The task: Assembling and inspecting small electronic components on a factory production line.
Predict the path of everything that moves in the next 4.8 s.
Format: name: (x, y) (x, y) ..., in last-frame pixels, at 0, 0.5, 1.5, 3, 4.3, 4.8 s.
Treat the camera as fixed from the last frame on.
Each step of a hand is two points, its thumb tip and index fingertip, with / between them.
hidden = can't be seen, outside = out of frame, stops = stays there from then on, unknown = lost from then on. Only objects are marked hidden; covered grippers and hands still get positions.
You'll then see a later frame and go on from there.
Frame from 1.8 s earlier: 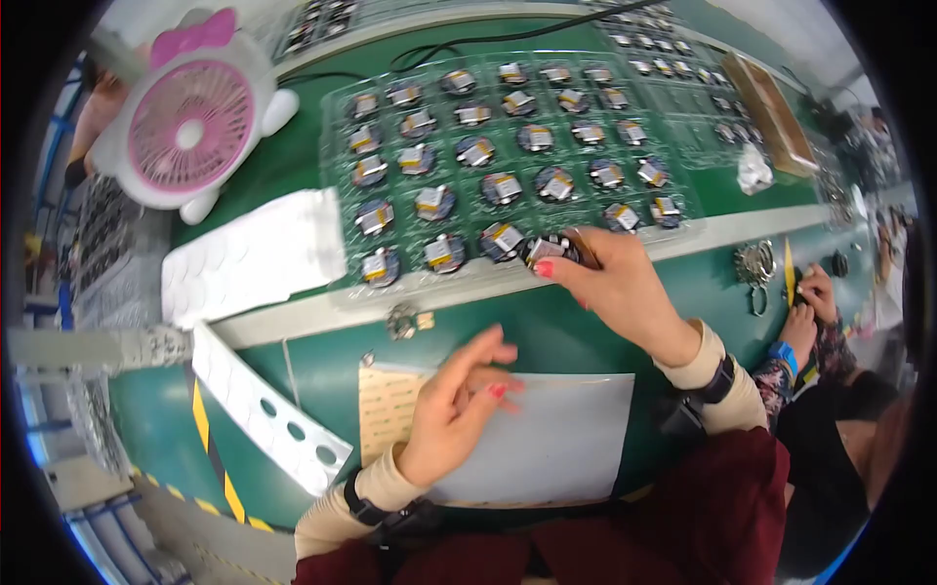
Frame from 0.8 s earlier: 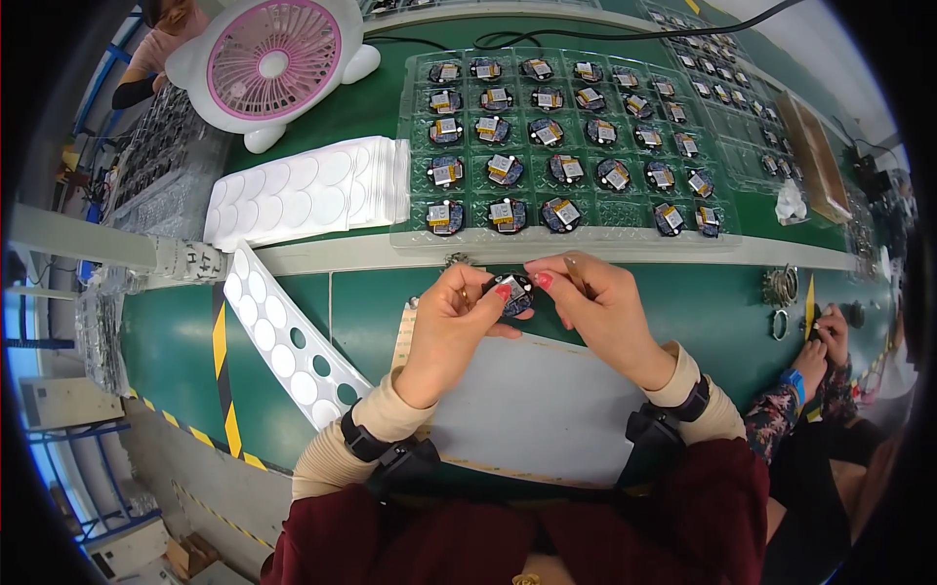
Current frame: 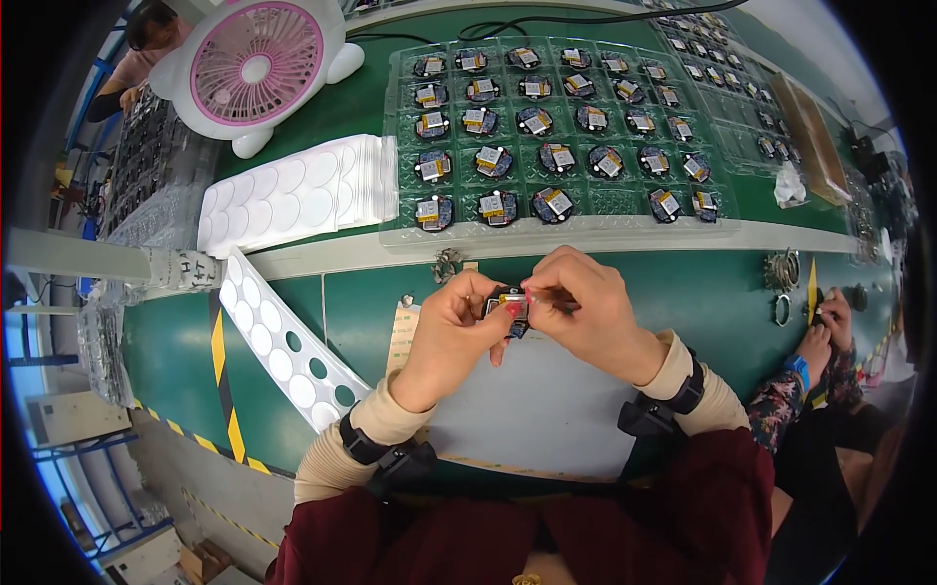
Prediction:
round black circuit module with silver battery: (508, 309) (488, 292) (510, 288) (508, 287) (501, 284) (510, 299)
metal tweezers with yellow tape: (558, 300) (579, 275) (572, 276) (571, 277) (585, 287) (590, 297)
left hand: (506, 310)/(503, 301) (482, 283)/(482, 280) (503, 285)/(500, 276) (506, 288)/(502, 276) (491, 280)/(493, 272) (503, 294)/(502, 281)
right hand: (535, 297)/(537, 285) (548, 296)/(546, 295) (541, 277)/(541, 268) (549, 281)/(540, 271) (548, 273)/(537, 283) (546, 293)/(542, 299)

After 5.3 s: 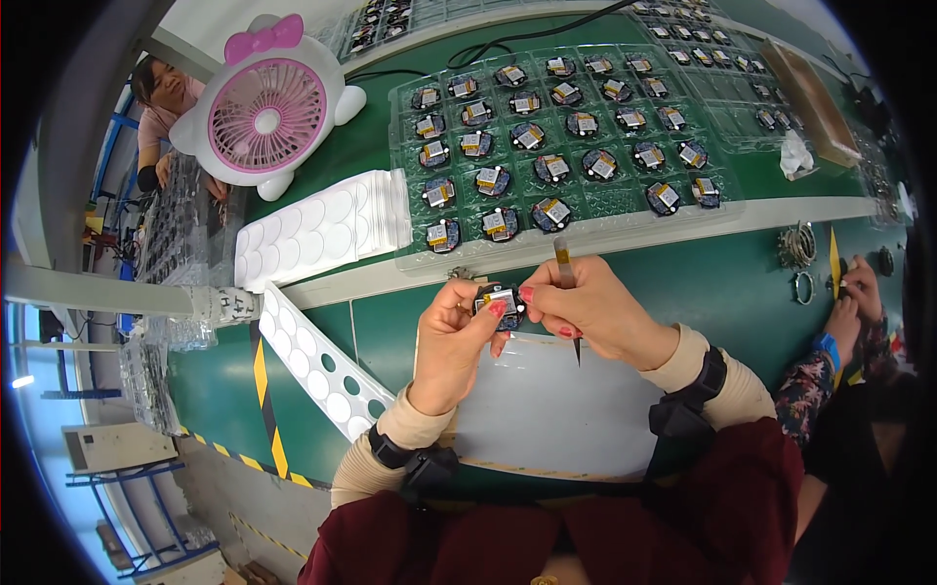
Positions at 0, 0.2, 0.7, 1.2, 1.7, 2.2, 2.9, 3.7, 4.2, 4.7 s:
round black circuit module with silver battery: (498, 306) (497, 304) (489, 300) (497, 296) (494, 295) (496, 294) (498, 297) (491, 294) (592, 260) (617, 201)
metal tweezers with yellow tape: (570, 298) (569, 298) (560, 302) (568, 280) (609, 247) (571, 265) (563, 297) (561, 307) (663, 202) (669, 182)
left hand: (494, 304)/(492, 294) (494, 301)/(490, 290) (485, 298)/(483, 289) (490, 292)/(491, 287) (488, 294)/(490, 288) (490, 291)/(490, 288) (493, 296)/(488, 290) (484, 291)/(482, 290) (593, 268)/(591, 239) (560, 289)/(564, 267)
right hand: (531, 299)/(524, 302) (529, 296)/(527, 303) (528, 305)/(515, 295) (537, 287)/(530, 275) (569, 232)/(564, 241) (537, 277)/(544, 279) (530, 295)/(523, 299) (530, 299)/(521, 298) (650, 157)/(637, 172) (656, 147)/(642, 152)

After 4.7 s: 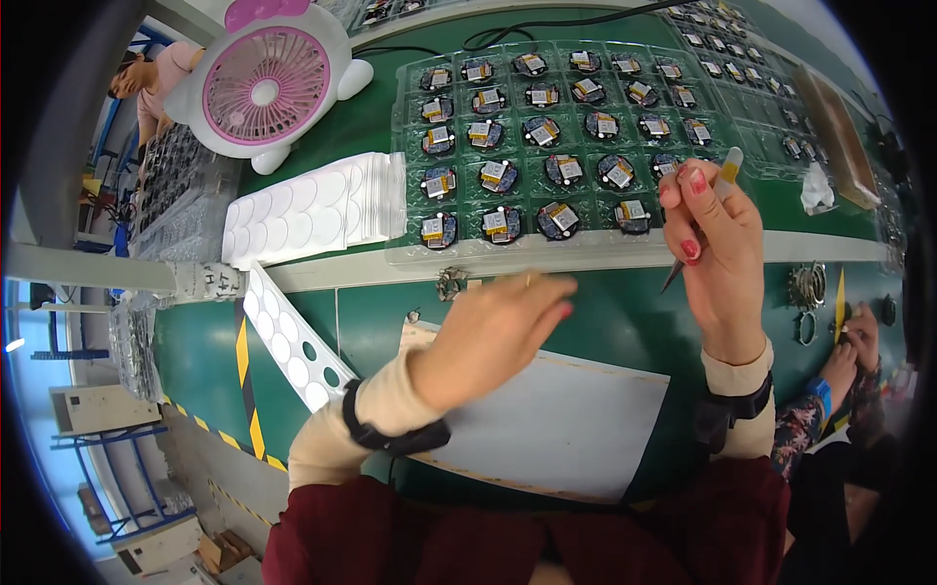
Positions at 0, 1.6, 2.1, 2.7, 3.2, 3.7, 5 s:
metal tweezers with yellow tape: (703, 216) hidden (541, 352) (523, 357) (533, 329) (552, 338) (595, 315)
left hand: (559, 311)/(566, 288) (493, 360)/(508, 349) (474, 342)/(496, 337) (479, 345)/(503, 335) (502, 356)/(528, 326) (513, 355)/(533, 329) (565, 383)/(584, 376)
right hand: (696, 173)/(678, 175) (513, 347)/(501, 325) (512, 352)/(491, 326) (506, 356)/(491, 326) (523, 326)/(519, 315) (541, 335)/(533, 303) (589, 314)/(608, 289)

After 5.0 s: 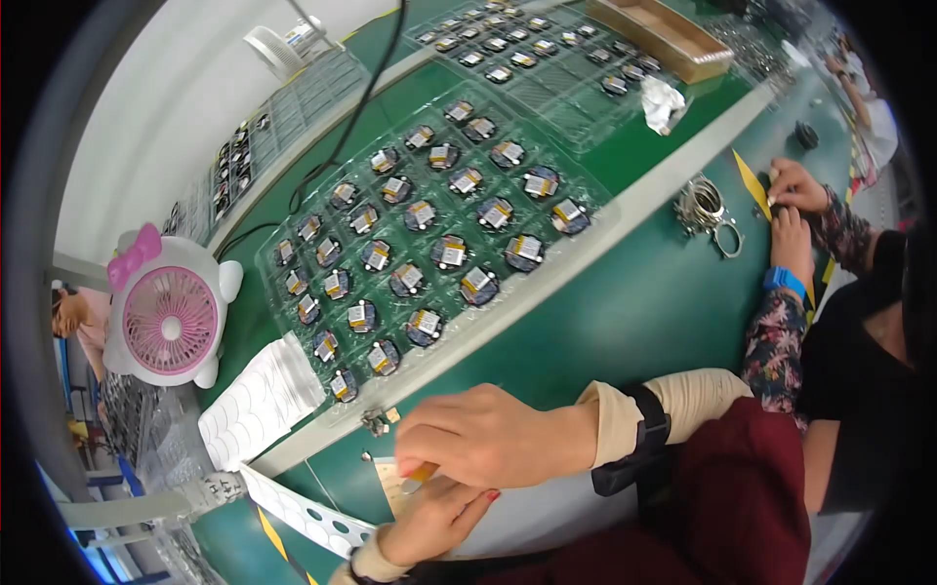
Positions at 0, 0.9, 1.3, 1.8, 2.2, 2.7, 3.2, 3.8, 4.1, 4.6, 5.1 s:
round black circuit module with silver battery: (570, 215) (597, 218) (460, 290) (366, 483) (368, 503) (406, 504) (410, 493) (333, 475) (361, 492) (385, 482) (376, 482)
metal tweezers with yellow tape: (425, 471) (599, 582) (571, 570) (470, 490) (425, 569) (450, 574) (453, 563) outside (461, 563) (446, 525) (446, 542)
left hand: (478, 491)/(491, 479) (609, 211)/(592, 199) (488, 285)/(489, 277) (365, 533)/(346, 518) (359, 561)/(341, 544) (396, 561)/(387, 551) (402, 560)/(397, 544) (320, 536)/(317, 527) (349, 557)/(345, 544) (376, 546)/(367, 537) (363, 541)/(362, 534)
right hand: (425, 468)/(422, 450) (565, 560)/(552, 553) (549, 565)/(534, 567) (408, 520)/(376, 516) (385, 576)/(361, 559) (395, 574)/(397, 564) (399, 558)/(410, 552) outside (397, 557)/(380, 543) (406, 534)/(406, 529) (406, 538)/(416, 543)

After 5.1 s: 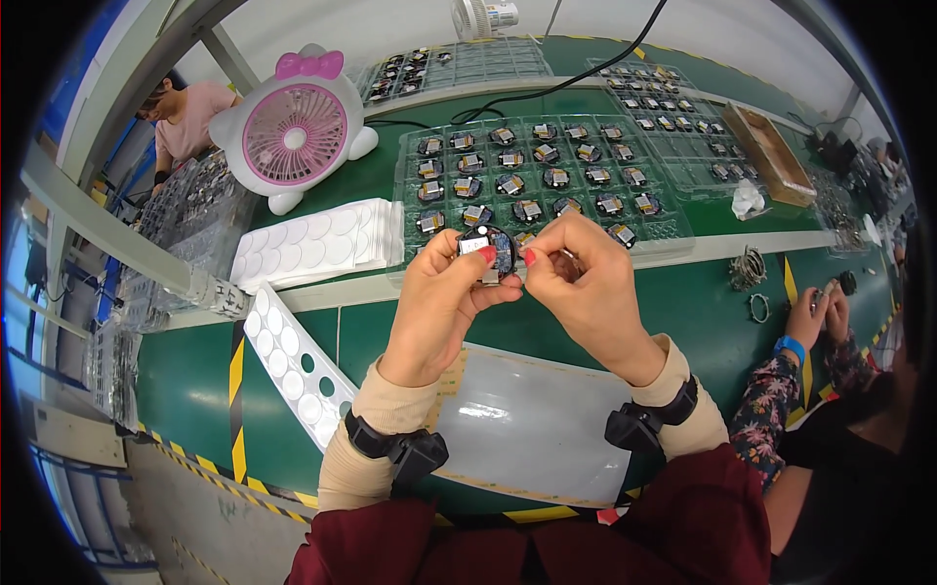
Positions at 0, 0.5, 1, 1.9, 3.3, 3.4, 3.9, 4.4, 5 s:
round black circuit module with silver battery: (485, 253) (463, 238) (490, 251) (467, 243) (489, 240) (488, 242) (470, 237) (507, 246) (513, 251)
metal tweezers with yellow tape: (568, 266) (577, 253) (560, 267) hidden (555, 271) (553, 271) (556, 267) (559, 264) (571, 244)
left hand: (486, 249)/(487, 246) (462, 237)/(461, 231) (493, 254)/(488, 243) (464, 239)/(463, 231) (483, 248)/(471, 244) (482, 252)/(473, 245) (464, 242)/(462, 223) (476, 247)/(500, 238) (492, 253)/(507, 235)
right hand: (530, 258)/(540, 261) (531, 257)/(515, 252) (526, 253)/(530, 249) (529, 257)/(521, 250) (514, 255)/(519, 249) (513, 256)/(518, 250) (484, 320)/(492, 310) (502, 265)/(507, 213) (529, 241)/(530, 221)

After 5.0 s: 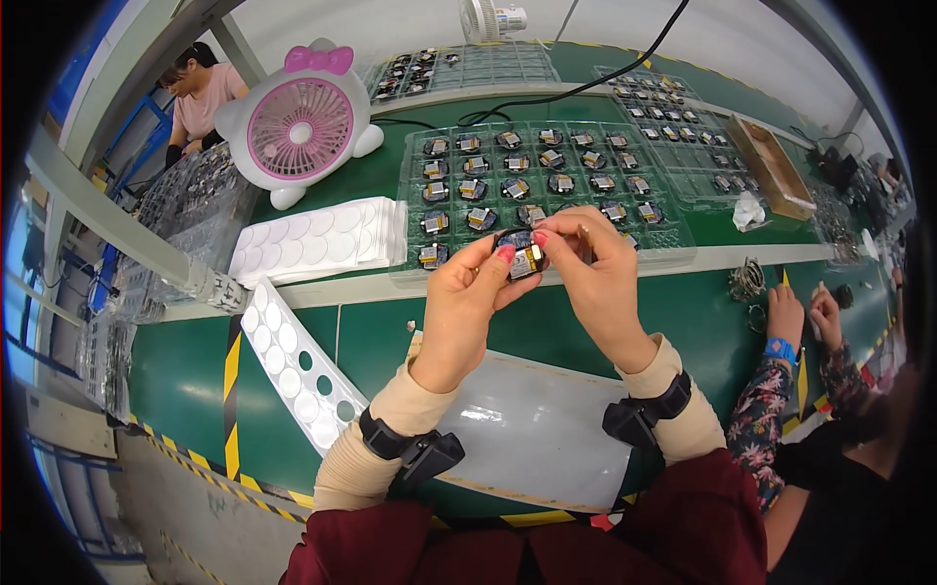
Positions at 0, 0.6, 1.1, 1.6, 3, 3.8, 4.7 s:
round black circuit module with silver battery: (536, 252) (536, 252) (536, 252) (536, 252) (536, 252) (594, 271) (589, 272)
round black circuit module with silver battery: (521, 253) (483, 235) (651, 218) (659, 230) stops
metal tweezers with yellow tape: (584, 247) (574, 274) (569, 288) (572, 284) (653, 156) hidden hidden
clear plastic tray of round modules: (536, 190) (536, 190) (536, 190) (536, 190) (526, 208) (537, 220) (532, 220)
left hand: (506, 252)/(521, 235) (497, 229)/(495, 206) (665, 197)/(667, 190) (593, 107)/(594, 107) (422, 157)/(420, 157) (416, 144)/(417, 142) (417, 134)/(412, 133)
right hand: (542, 242)/(544, 222) (529, 272)/(534, 263) (547, 302)/(553, 290) (555, 295)/(556, 284) (649, 160)/(657, 169) (646, 154)/(656, 166) (647, 151)/(653, 159)

